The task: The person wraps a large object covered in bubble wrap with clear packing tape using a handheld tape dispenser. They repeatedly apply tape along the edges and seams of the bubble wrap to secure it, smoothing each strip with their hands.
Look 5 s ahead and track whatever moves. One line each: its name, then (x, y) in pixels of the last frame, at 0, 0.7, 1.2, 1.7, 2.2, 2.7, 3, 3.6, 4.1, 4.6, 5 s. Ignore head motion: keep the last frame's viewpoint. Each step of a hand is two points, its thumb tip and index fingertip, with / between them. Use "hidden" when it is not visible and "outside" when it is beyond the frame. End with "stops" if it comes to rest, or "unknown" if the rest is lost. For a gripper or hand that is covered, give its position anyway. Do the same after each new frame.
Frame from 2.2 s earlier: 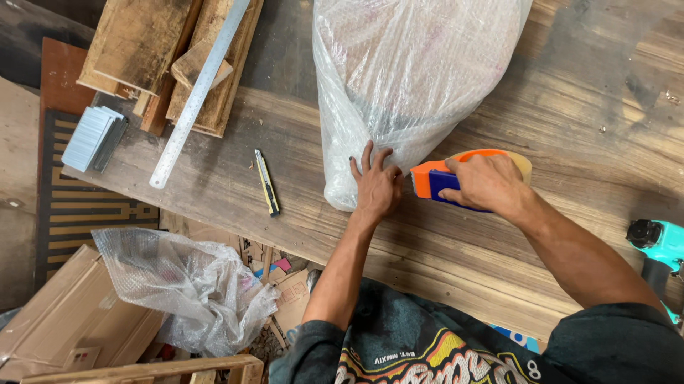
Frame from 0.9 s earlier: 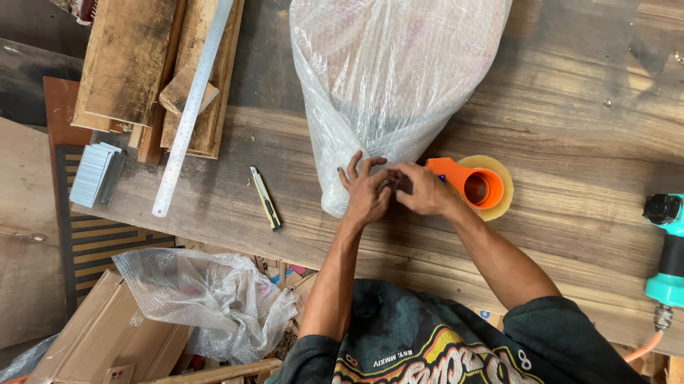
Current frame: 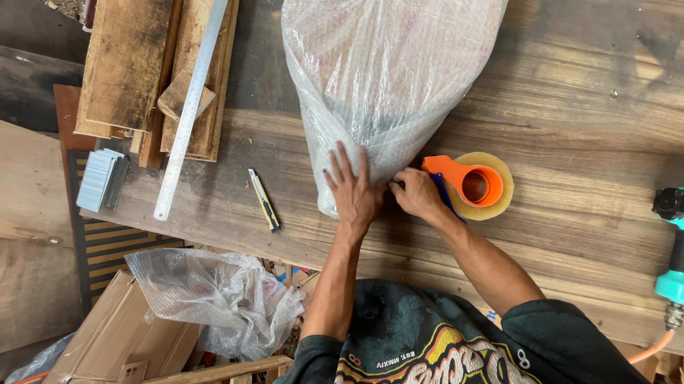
bubble-wrapped round object: (387, 59) (396, 57) (380, 65) (370, 71) (358, 72) stops
orange and blue tape dispenser: (468, 185) (468, 185) (473, 182) (521, 194) (570, 228) (575, 210) (574, 197) (570, 172) (556, 161) (554, 156) (541, 155)
left hand: (386, 181)/(363, 145) (384, 192)/(336, 153) (413, 205)/(362, 177) (475, 220)/(430, 187) (549, 189)/(541, 199) (541, 187)/(546, 195) (531, 181)/(534, 184) (326, 172)/(324, 168) (319, 167)/(314, 165) (322, 154)/(320, 153) (321, 152)/(298, 131)
right hand: (394, 184)/(393, 185) (382, 205)/(396, 185) (434, 214)/(460, 174) (534, 220)/(543, 192) (581, 247)/(584, 215) (571, 236)/(578, 184) (580, 229)/(576, 173) (569, 193)/(570, 146) (547, 181)/(559, 136) (534, 168)/(543, 145) (525, 161)/(537, 142)

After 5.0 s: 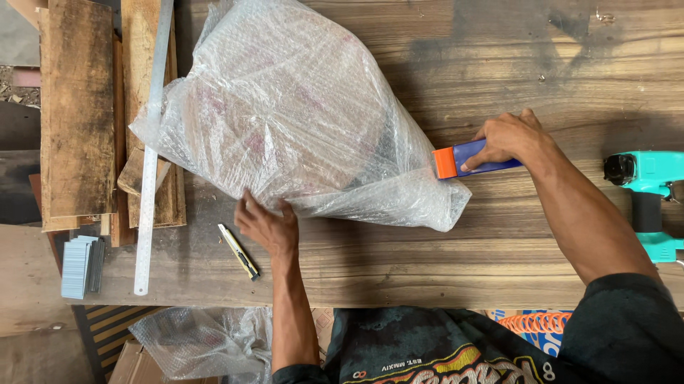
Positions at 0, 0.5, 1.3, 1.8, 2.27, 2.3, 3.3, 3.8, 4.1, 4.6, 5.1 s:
orange and blue tape dispenser: (479, 158) (468, 179) (503, 197) (495, 190) (516, 162) (512, 157) (498, 179) (496, 177) (496, 180) (505, 177) (446, 200)
left hand: (276, 200)/(247, 189) (341, 188)/(294, 155) (412, 192)/(399, 164) (434, 198)/(432, 176) (433, 198)/(430, 187) (432, 195)/(429, 187) (337, 183)/(295, 177) (300, 174)/(254, 173) (392, 195)/(352, 176) (421, 203)/(421, 174) (323, 176)/(290, 155)
right hand: (464, 168)/(473, 146) (452, 189)/(467, 173) (482, 203)/(500, 190) (454, 206)/(468, 188) (485, 172)/(524, 158) (484, 165)/(525, 152) (428, 214)/(440, 175) (475, 196)/(499, 160) (471, 197)/(498, 153) (489, 187)/(512, 157) (418, 228)/(448, 192)

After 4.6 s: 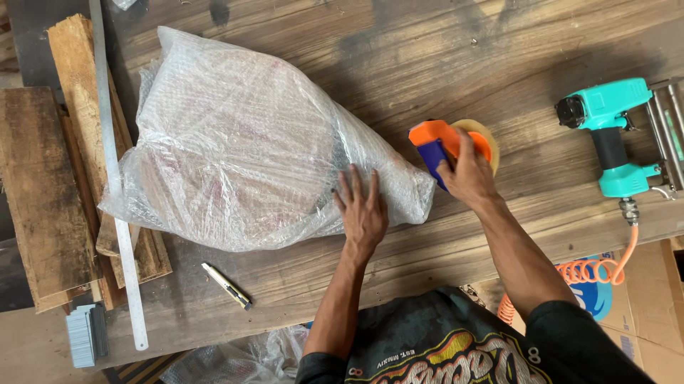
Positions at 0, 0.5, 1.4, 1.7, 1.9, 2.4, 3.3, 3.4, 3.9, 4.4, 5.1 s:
bubble-wrapped round object: (248, 149) (239, 148) (252, 167) stops
orange and blue tape dispenser: (453, 149) (392, 190) (400, 182) (374, 225) (360, 220) (339, 218) (372, 164) (367, 166) (365, 172) (363, 172) (412, 169)
left hand: (380, 196)/(373, 167) (279, 195)/(244, 183) (311, 213)/(285, 205) (334, 217)/(343, 220) (325, 217)/(331, 220) (303, 214)/(308, 217) (226, 193)/(228, 195) (226, 193)/(227, 195) (235, 191)/(215, 183) (328, 187)/(323, 159) (349, 182)/(359, 160)
right hand: (441, 163)/(455, 128) (375, 223)/(394, 181) (400, 207)/(397, 158) (376, 255)/(362, 205) (357, 245)/(345, 200) (332, 238)/(322, 198) (351, 178)/(363, 155) (346, 180)/(361, 161) (335, 182)/(361, 166) (339, 185)/(362, 164) (378, 182)/(403, 162)

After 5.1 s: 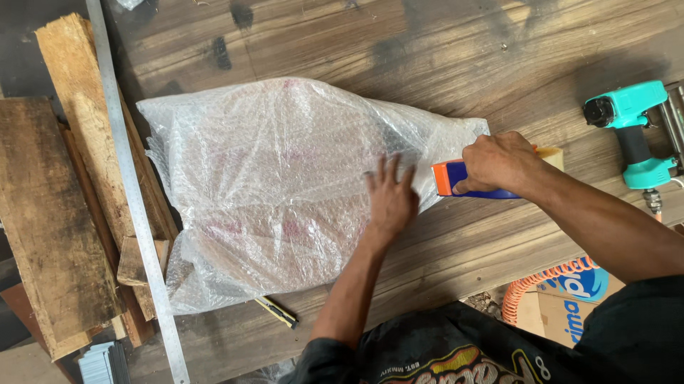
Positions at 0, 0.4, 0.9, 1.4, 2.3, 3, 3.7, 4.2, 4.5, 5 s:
bubble-wrapped round object: (283, 187) (283, 187) (283, 187) (283, 187) (283, 187) (283, 187) (301, 170) (304, 156) (318, 134) (327, 147)
orange and blue tape dispenser: (489, 175) (491, 174) (487, 173) (512, 198) (492, 215) stops
left hand: (408, 191)/(416, 168) (423, 173)/(421, 174) (425, 177)/(425, 179) (421, 184)/(423, 167) (434, 212)/(404, 183) (375, 236)/(346, 225) (329, 234)/(287, 235) (292, 232)/(241, 245) (341, 240)/(298, 238) (316, 234)/(292, 240)
right hand: (456, 190)/(474, 169) (451, 186)/(476, 170) (449, 177)/(474, 161) (480, 209)/(511, 190) (474, 244)/(485, 219) (421, 188)/(417, 152) (369, 254)/(357, 215) (389, 208)/(377, 173) (350, 258)/(337, 217) (371, 244)/(363, 205)

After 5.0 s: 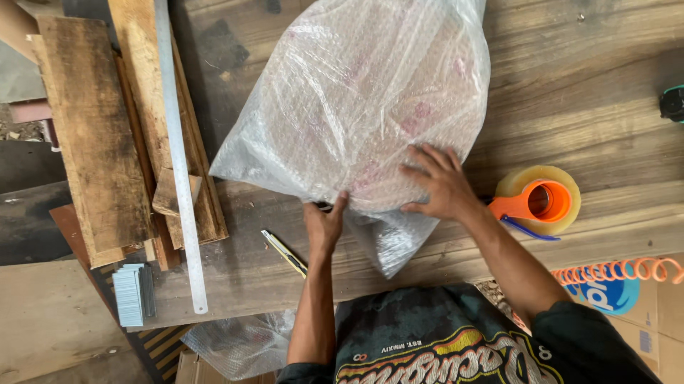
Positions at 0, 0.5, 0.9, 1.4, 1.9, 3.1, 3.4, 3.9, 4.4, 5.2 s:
orange and blue tape dispenser: (532, 203) (532, 203) (532, 203) (532, 203) (532, 203) (532, 203) (532, 202) (497, 222) (462, 177) (428, 160)
left hand: (347, 190)/(321, 195) (384, 236)/(382, 238) (405, 245)/(405, 249) (412, 241)/(407, 240) (401, 231)/(409, 247) (408, 190)/(403, 180) (422, 189)/(417, 190) (404, 203)/(409, 198) (408, 229)/(410, 194) (401, 198)/(401, 196)
right hand: (401, 210)/(399, 170) (397, 254)/(398, 229) (403, 266)/(403, 218) (413, 260)/(396, 215) (413, 234)/(398, 210) (455, 206)/(479, 176) (503, 239)/(534, 197) (490, 262)/(484, 223) (439, 213)/(427, 192) (425, 200)/(442, 139)

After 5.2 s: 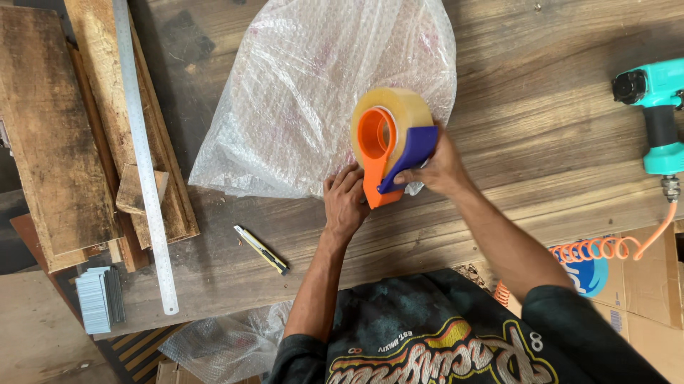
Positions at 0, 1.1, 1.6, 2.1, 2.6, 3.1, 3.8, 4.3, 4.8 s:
orange and blue tape dispenser: (392, 144) (436, 143) (428, 111) (392, 153) (385, 127) (354, 93) (348, 86) (314, 36) (307, 51)
left hand: (371, 185)/(370, 183) (407, 211)/(407, 193) (396, 255)/(396, 252) (383, 197)/(384, 199) (377, 200)/(368, 194) (369, 174)/(350, 168) (370, 164)/(343, 140) (350, 131)/(342, 129) (344, 144)/(339, 140)
right hand: (390, 184)/(405, 122) (439, 112)/(449, 120) (422, 110)/(430, 102) (375, 194)/(392, 157) (372, 165)/(386, 127) (338, 125)/(356, 96) (329, 99)/(347, 80) (303, 98)/(328, 51) (292, 117)/(316, 81)

